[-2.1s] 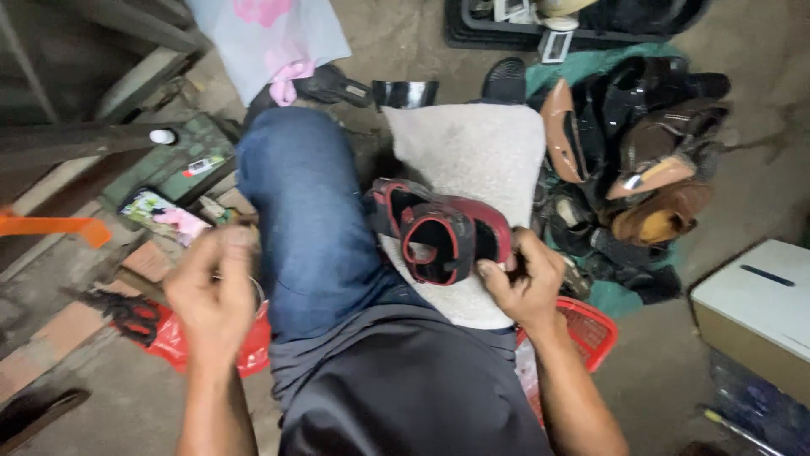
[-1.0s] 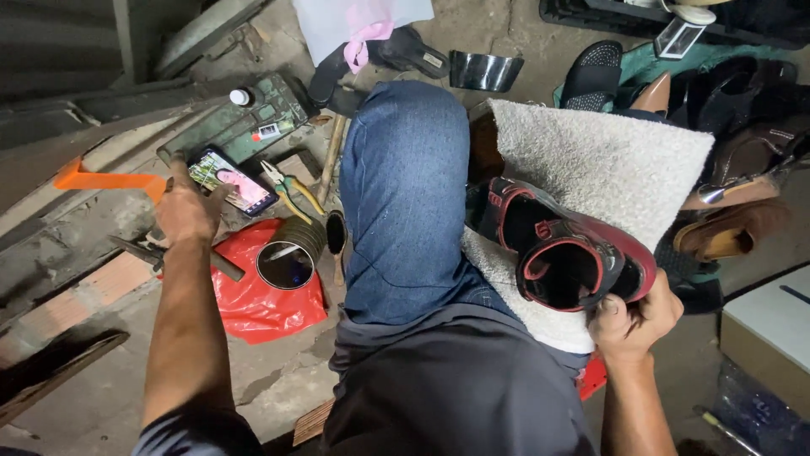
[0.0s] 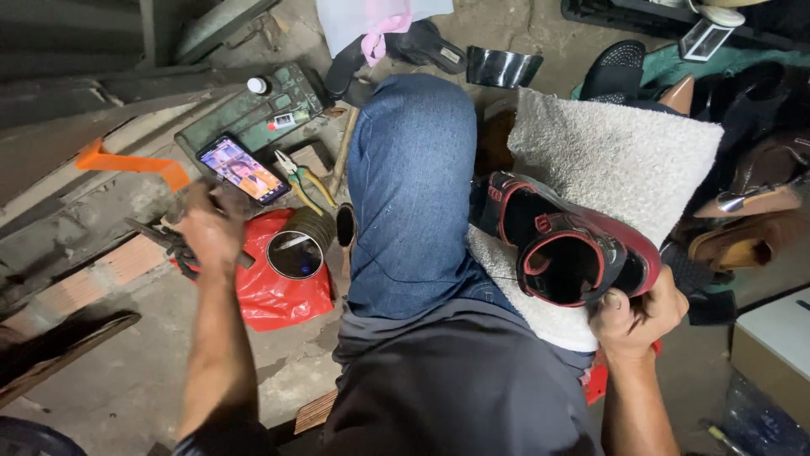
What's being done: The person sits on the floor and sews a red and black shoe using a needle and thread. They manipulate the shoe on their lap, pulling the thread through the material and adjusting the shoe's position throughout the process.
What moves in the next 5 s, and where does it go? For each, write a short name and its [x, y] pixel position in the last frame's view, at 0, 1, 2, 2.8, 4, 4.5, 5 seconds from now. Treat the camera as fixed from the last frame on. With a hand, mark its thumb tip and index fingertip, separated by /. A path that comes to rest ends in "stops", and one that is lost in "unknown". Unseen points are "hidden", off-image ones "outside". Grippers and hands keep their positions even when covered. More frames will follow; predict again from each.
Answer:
red and black sandal: [566, 241] [545, 231] [565, 260] [569, 255] [566, 253] [548, 247] [574, 247]
sewing awl needle: hidden [641, 302] [583, 270] hidden hidden [562, 246] hidden
left hand: [218, 192]/[212, 182] [562, 331]/[610, 301] [531, 302]/[573, 269] [594, 322]/[652, 284] [570, 307]/[609, 263] [506, 283]/[548, 245] [561, 246]/[592, 249]
right hand: [610, 285]/[620, 268] [605, 264]/[604, 254] [633, 271]/[606, 253] [629, 263]/[604, 262] [619, 266]/[610, 253] [554, 262]/[580, 261] [557, 262]/[589, 275]

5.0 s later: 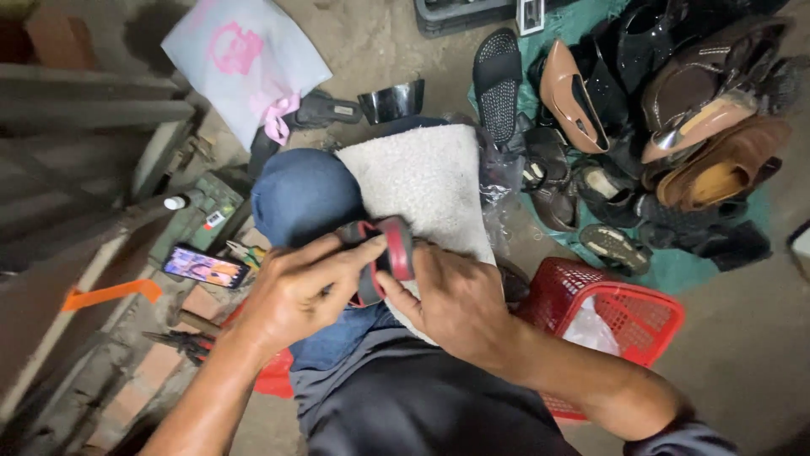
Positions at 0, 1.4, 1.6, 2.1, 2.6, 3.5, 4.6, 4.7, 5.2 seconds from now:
red and black sandal: [380, 256] [323, 318] [354, 295] [351, 302] [347, 308] [293, 318] [314, 311] [333, 299] [337, 297]
sewing awl needle: hidden hidden hidden hidden hidden [306, 301] [286, 326] [287, 322] [260, 319]
black sewing thread: hidden hidden hidden hidden hidden hidden [314, 308] [321, 309] [358, 291]
left hand: [354, 261]/[387, 254] [366, 290]/[380, 265] [383, 274]/[387, 260] [375, 270]/[384, 254] [389, 270]/[382, 256] [329, 323]/[279, 280] [292, 338]/[282, 322] [300, 326]/[289, 318] [297, 303]/[291, 300]
right hand: [376, 273]/[419, 273] [491, 239]/[480, 225] [443, 238]/[437, 216] [437, 251]/[432, 222] [465, 268]/[400, 248] [432, 274]/[354, 268] [380, 309]/[411, 270] [400, 297]/[446, 287] [399, 288]/[452, 308]

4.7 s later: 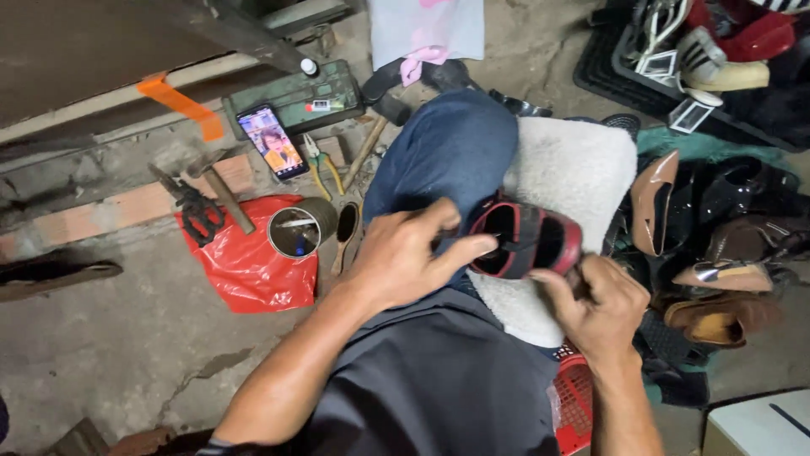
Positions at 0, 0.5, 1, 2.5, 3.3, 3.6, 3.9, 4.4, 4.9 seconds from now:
red and black sandal: [524, 241] [548, 241] [558, 243] [574, 235] [556, 226] [538, 226] [536, 234] [533, 242] [551, 239]
sewing awl needle: [458, 237] [426, 221] [471, 240] [531, 205] [363, 219] [303, 224] [244, 229] [387, 254] [562, 284]
black sewing thread: [506, 243] [516, 248] [518, 247] hidden hidden hidden [494, 246] [597, 258] [597, 263]
left hand: [485, 247]/[449, 236] [469, 227]/[461, 221] [509, 246]/[514, 239] [538, 237]/[542, 229] [539, 265]/[552, 266] [394, 276]/[381, 294] [280, 228]/[281, 225] [407, 217]/[413, 195] [528, 258]/[547, 257]
right hand: [531, 275]/[573, 288] [547, 266]/[582, 308] [542, 267]/[572, 300] [544, 264]/[581, 300] [549, 264]/[584, 300] [548, 261]/[583, 300] [555, 282]/[577, 296] [643, 263]/[631, 280] [638, 268]/[627, 283]

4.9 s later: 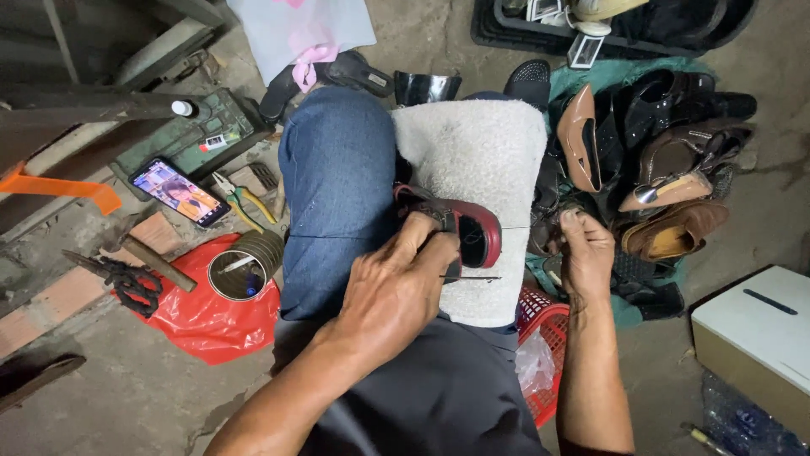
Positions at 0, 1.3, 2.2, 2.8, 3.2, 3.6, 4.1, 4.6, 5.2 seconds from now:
red and black sandal: [453, 231] [447, 226] [454, 223] [453, 221] [482, 216] [469, 220] [482, 215] stops
sewing awl needle: [471, 277] [479, 267] [481, 266] [465, 246] [453, 231] [440, 215] hidden hidden hidden
black sewing thread: [521, 228] [320, 239] stops
left hand: [434, 260]/[448, 255] [439, 247]/[461, 235] [449, 237]/[469, 232] [449, 243]/[467, 248] [351, 238]/[347, 211] [421, 238]/[438, 189] [478, 261]/[510, 218] [466, 259]/[507, 216] [463, 259]/[501, 215]
right hand: [567, 216]/[562, 233] [520, 255]/[535, 214] [464, 268]/[506, 257] [470, 250]/[497, 256] [549, 227]/[538, 213] [544, 230]/[537, 223] [530, 232]/[529, 218] [528, 232]/[529, 218] [522, 234]/[529, 220]

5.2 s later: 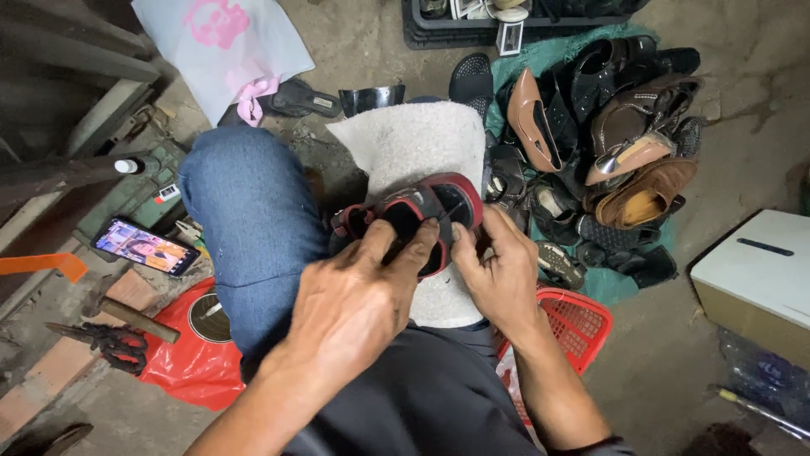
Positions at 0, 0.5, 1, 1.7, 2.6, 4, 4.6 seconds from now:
red and black sandal: [411, 224] [356, 219] [369, 212] [363, 230] [371, 229] [331, 258] [313, 250]
sewing awl needle: hidden [354, 213] [368, 201] hidden hidden [337, 242] hidden
black sewing thread: [259, 280] hidden hidden hidden hidden hidden [302, 256]
left hand: [396, 269]/[424, 221] [312, 253]/[338, 218] [343, 210]/[371, 202] [347, 246]/[366, 221] [383, 239]/[374, 205] [354, 253]/[308, 239] [274, 287]/[252, 291]
right hand: [456, 233]/[462, 218] [369, 230]/[394, 204] [378, 226]/[400, 200] [389, 246]/[403, 226] [443, 224]/[437, 211] [426, 233]/[367, 206] [369, 270]/[350, 209]

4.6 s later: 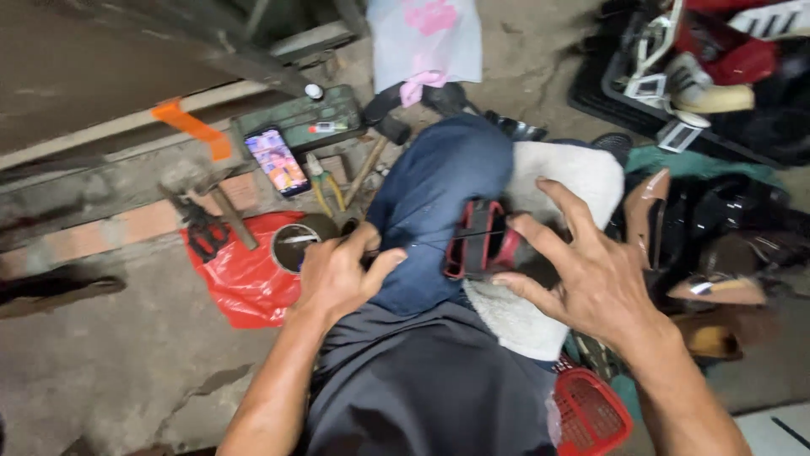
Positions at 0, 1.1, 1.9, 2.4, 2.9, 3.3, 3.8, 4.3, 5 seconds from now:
red and black sandal: [481, 239] [503, 235] [493, 232] [517, 233] [490, 238] [499, 241] [499, 240] [488, 237] [501, 240]
sewing awl needle: hidden [473, 259] [516, 238] [540, 226] [529, 238] [519, 247] [507, 260] [503, 273] [488, 262]
black sewing thread: [443, 239] hidden hidden hidden [555, 245] [573, 236] [570, 244] [558, 245] [395, 230]
left hand: [400, 255]/[371, 249] [486, 258]/[487, 246] [488, 266]/[470, 277] [505, 215]/[505, 220] [351, 310]/[368, 307] [318, 298]/[342, 283] [500, 249]/[507, 217] [467, 260]/[491, 227] [494, 260]/[483, 257]
right hand: [503, 278]/[519, 219] [668, 297]/[658, 316] [498, 252]/[520, 204] [504, 257]/[560, 200] [500, 263]/[537, 253] [646, 232]/[631, 263] [627, 249]/[617, 286] [604, 258]/[619, 258] [673, 280]/[628, 320]

